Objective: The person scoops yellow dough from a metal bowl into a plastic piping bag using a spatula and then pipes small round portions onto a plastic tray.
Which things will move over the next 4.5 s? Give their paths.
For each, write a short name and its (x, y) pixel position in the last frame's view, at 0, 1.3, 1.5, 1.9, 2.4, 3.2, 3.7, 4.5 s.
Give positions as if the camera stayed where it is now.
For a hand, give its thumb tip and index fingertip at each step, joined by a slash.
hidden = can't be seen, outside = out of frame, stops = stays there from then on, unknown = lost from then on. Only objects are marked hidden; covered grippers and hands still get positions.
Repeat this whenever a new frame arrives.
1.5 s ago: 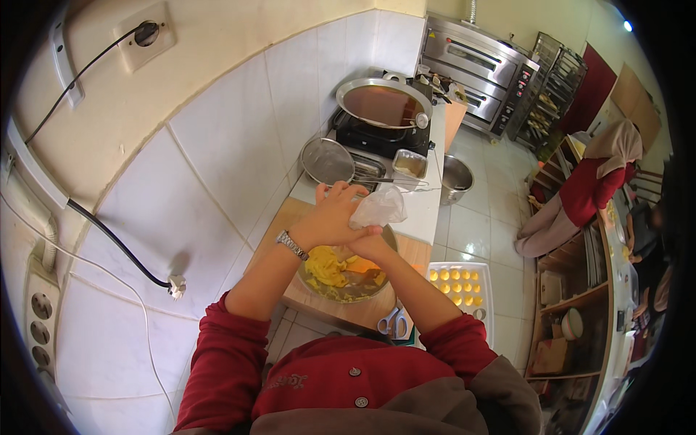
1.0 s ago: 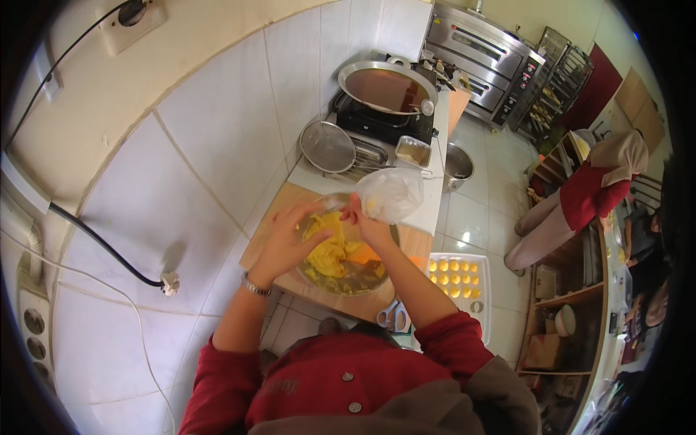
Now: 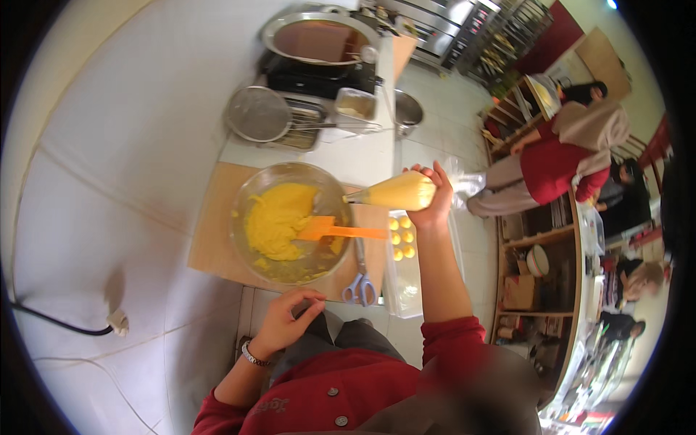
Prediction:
plastic piping bag of yellow dough: (415, 191) (486, 258) (480, 257) (477, 255) (475, 256) (476, 256) (479, 258) (473, 255)
left hand: (321, 307)/(321, 299) (441, 275)/(439, 256) (442, 274)/(441, 256) (442, 273)/(441, 257) (442, 273)/(441, 257) (442, 272)/(441, 256) (443, 272)/(441, 256) (434, 272)/(431, 257)
right hand: (439, 164)/(434, 178) (490, 247)/(485, 261) (479, 245)/(475, 260) (477, 243)/(473, 259) (475, 244)/(472, 259) (476, 244)/(475, 260) (487, 245)/(483, 258) (477, 243)/(474, 261)

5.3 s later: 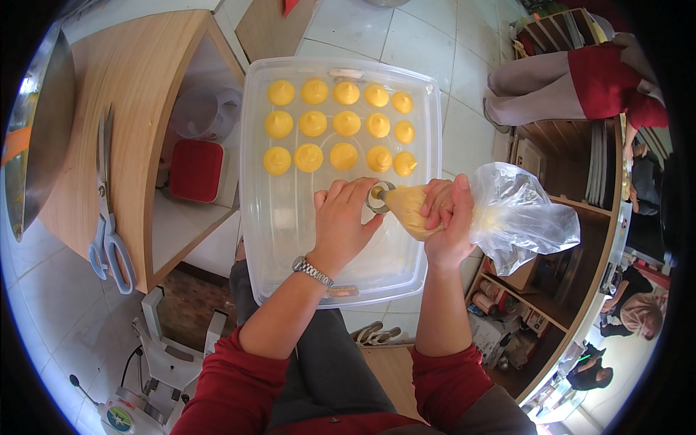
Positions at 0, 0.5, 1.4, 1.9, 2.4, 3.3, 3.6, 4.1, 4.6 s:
plastic piping bag of yellow dough: (457, 213) (456, 213) (479, 227) (482, 241) (446, 230) (417, 213) (417, 213) (420, 213) (453, 230)
small metal ring cutter: (380, 197) (379, 197) (382, 199) (349, 194) (349, 194) (347, 195) (348, 195) (348, 196) (325, 200)
left hand: (378, 217)/(377, 184) (378, 217)/(377, 183) (383, 223)/(376, 183) (352, 216)/(343, 180) (350, 214)/(344, 180) (350, 216)/(345, 180) (351, 216)/(346, 181) (352, 215)/(346, 181) (333, 221)/(319, 183)
right hand: (462, 177)/(449, 224) (462, 177)/(452, 225) (523, 217)/(510, 242) (534, 231)/(516, 260) (472, 194)/(445, 239) (418, 170)/(408, 222) (417, 173)/(409, 217) (422, 172)/(417, 217) (493, 215)/(485, 244)

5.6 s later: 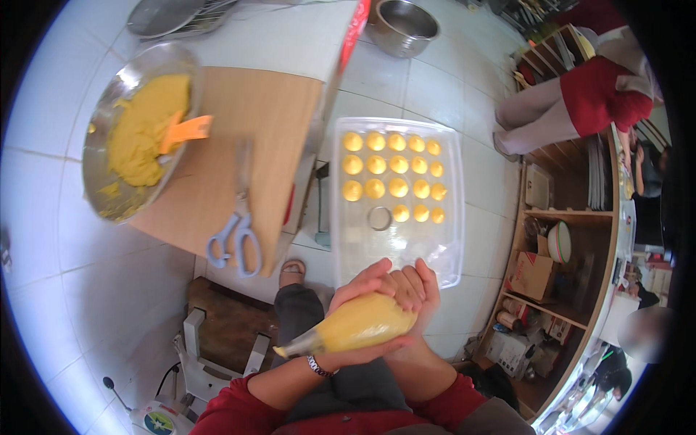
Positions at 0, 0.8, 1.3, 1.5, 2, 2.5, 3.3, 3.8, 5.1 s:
plastic piping bag of yellow dough: (368, 320) (213, 211) (187, 218) (183, 214) (190, 208) (217, 197) (225, 181) (279, 144) (225, 198)
orange spatula: (187, 130) (187, 130) (187, 130) (187, 130) (187, 130) (157, 134) (166, 170) hidden (158, 117)
scissors with blue-grey handles: (240, 212) (240, 212) (250, 218) (260, 211) (263, 147) stops
left hand: (410, 344)/(380, 277) (185, 228)/(178, 204) (187, 228)/(153, 210) (187, 226)/(151, 206) (184, 227)/(174, 212) (205, 210)/(204, 200) (183, 204)/(190, 196) (201, 159)/(219, 152) (153, 198)/(172, 194)
right hand: (425, 262)/(427, 298) (214, 188)/(234, 174) (251, 243)/(269, 238) (265, 232)/(281, 231) (237, 161)/(252, 134) (215, 150)/(225, 134) (185, 199)/(191, 182) (195, 142)/(202, 137) (218, 170)/(234, 202)

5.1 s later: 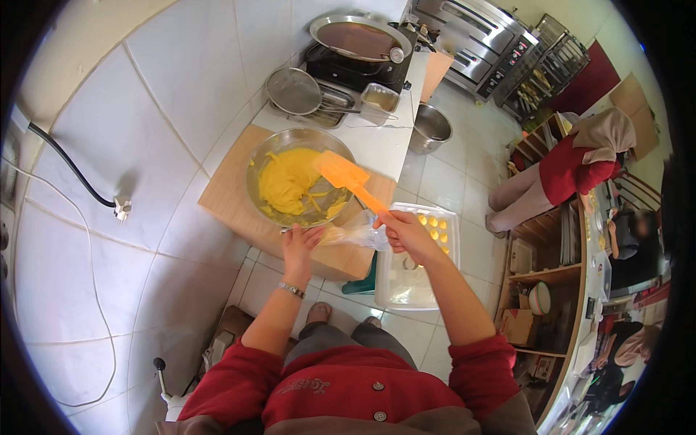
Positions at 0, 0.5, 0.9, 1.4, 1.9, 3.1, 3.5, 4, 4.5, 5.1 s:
orange spatula: (357, 187) (391, 238) (491, 251) (461, 256) (462, 256) (453, 247) (453, 248) (452, 248) (452, 252) (448, 254)
left hand: (297, 223)/(302, 224) (300, 222)/(305, 225) (326, 274)/(321, 275) (378, 298)/(370, 289) (388, 289)/(379, 269) (389, 290)/(381, 271) (389, 290)/(381, 270) (389, 290)/(381, 271) (399, 291)/(398, 271) (416, 258)/(420, 243)
right hand: (382, 216)/(381, 230) (419, 256)/(424, 272) (487, 281)/(479, 279) (470, 270)/(470, 274) (474, 266)/(476, 270) (464, 249)/(465, 251) (464, 250)/(468, 251) (464, 250)/(467, 252) (466, 259)/(464, 260) (458, 267)/(458, 265)

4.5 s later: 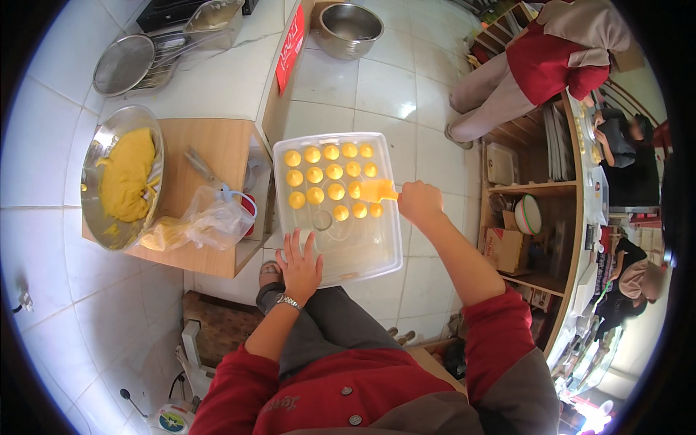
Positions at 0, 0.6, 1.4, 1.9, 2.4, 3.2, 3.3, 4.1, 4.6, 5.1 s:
orange spatula: (385, 192) (380, 197) (381, 194) (382, 194) (383, 194) (405, 196) (413, 188) (185, 195) (191, 198) (142, 227)
small round yellow dough portion: (355, 189) (355, 189) (355, 189) (354, 190) (354, 190) (368, 181) (369, 169) hidden hidden hidden
left hand: (320, 258)/(310, 233) (337, 207)/(339, 184) (345, 202)/(352, 189) (342, 199)/(344, 188) (344, 200)/(344, 189) (355, 191)/(358, 180) (354, 182)/(359, 165) (138, 240)/(132, 206) (118, 230)/(127, 204) (100, 237)/(108, 217)
right hand: (409, 199)/(408, 200) (399, 213)/(399, 209) (402, 211)/(400, 208) (406, 207)/(403, 204) (408, 208)/(405, 205) (431, 211)/(428, 206) (441, 207)/(436, 199) (243, 212)/(213, 192) (262, 236)/(230, 207) (188, 262)/(168, 238)

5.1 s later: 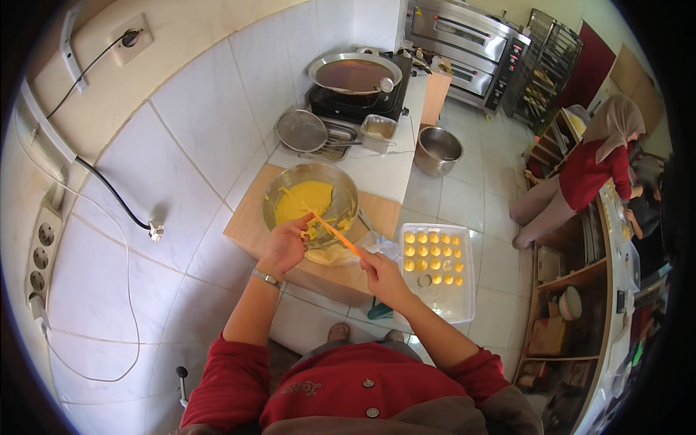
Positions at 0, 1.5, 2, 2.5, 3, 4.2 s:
orange spatula: (339, 236) (355, 234) (371, 244) (354, 253) (353, 244) (353, 233)
left hand: (298, 230)/(309, 222) (309, 230)/(281, 215) (310, 235)/(276, 215) (318, 229)/(284, 200) (314, 230)/(282, 202) (323, 257)/(316, 222)
right hand: (365, 265)/(357, 247) (378, 261)/(372, 244) (404, 273)/(397, 259) (375, 273)/(367, 269) (376, 269)/(369, 263) (374, 259)/(366, 252)

